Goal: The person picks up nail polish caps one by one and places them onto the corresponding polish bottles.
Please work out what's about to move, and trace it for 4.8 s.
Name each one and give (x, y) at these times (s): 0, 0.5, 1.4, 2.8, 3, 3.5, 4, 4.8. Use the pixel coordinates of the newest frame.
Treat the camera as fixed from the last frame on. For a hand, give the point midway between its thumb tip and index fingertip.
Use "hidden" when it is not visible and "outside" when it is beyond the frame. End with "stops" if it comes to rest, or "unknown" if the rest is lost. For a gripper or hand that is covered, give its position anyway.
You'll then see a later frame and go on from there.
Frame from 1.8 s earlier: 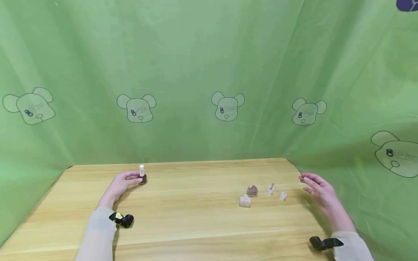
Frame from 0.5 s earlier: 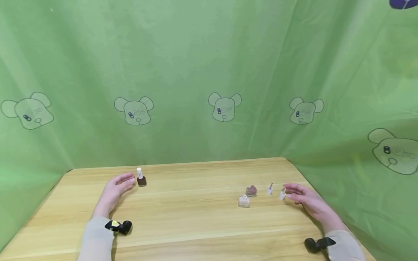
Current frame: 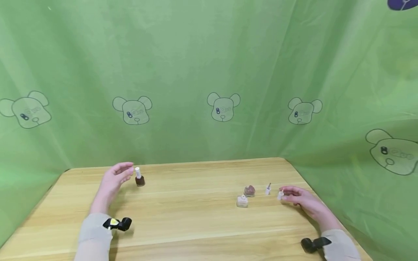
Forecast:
pale pink nail polish bottle: (242, 202) (242, 202) (242, 202) (243, 201) (242, 201) (242, 201) (236, 202) (218, 202)
white polish cap with pale brush: (280, 195) (281, 195) (280, 195) (278, 195) (277, 196) (274, 197) (270, 199) (253, 202)
left hand: (146, 166) (172, 166) (219, 192) (253, 199) (252, 200) (251, 201) (246, 200) (229, 200)
right hand: (291, 193) (289, 194) (288, 194) (288, 193) (287, 194) (284, 195) (280, 196) (263, 200)

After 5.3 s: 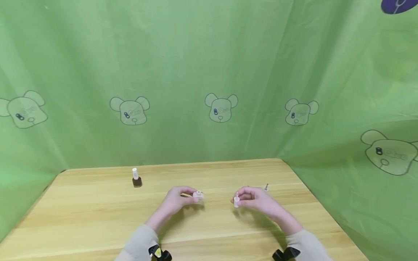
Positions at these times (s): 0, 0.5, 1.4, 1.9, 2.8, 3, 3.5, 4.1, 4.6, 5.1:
white polish cap with pale brush: (236, 202) (220, 195) (210, 188) (212, 187) (211, 187) (210, 188) (210, 189) (208, 192) (207, 194) (206, 196)
right hand: (245, 200) (229, 193) (220, 187) (221, 187) (219, 187) (218, 188) (217, 190) (216, 192) (214, 196) (213, 197)

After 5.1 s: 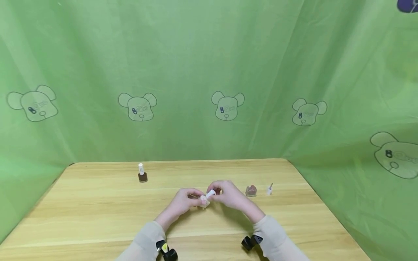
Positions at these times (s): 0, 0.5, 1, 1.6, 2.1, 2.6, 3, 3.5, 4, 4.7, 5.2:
right hand: (218, 195) (217, 196) (216, 193) (215, 186) (216, 186) (218, 188) (216, 183) (216, 187) (218, 190) (215, 185) (216, 187)

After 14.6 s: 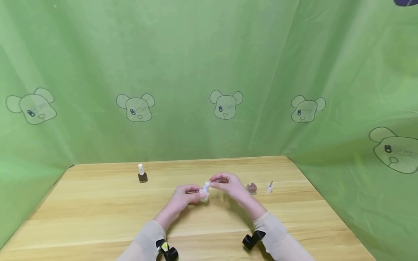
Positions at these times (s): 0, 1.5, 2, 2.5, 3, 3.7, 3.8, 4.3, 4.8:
pale pink nail polish bottle: (204, 196) (196, 173) stops
white polish cap with pale brush: (206, 186) (197, 166) (197, 167) stops
left hand: (213, 192) (205, 171) (205, 171) (205, 172) (204, 173) (203, 172) (203, 172) (198, 170) (200, 165)
right hand: (220, 181) (274, 153) (284, 155) (290, 162) (287, 171) (282, 180) (281, 181) (279, 185) (279, 187)

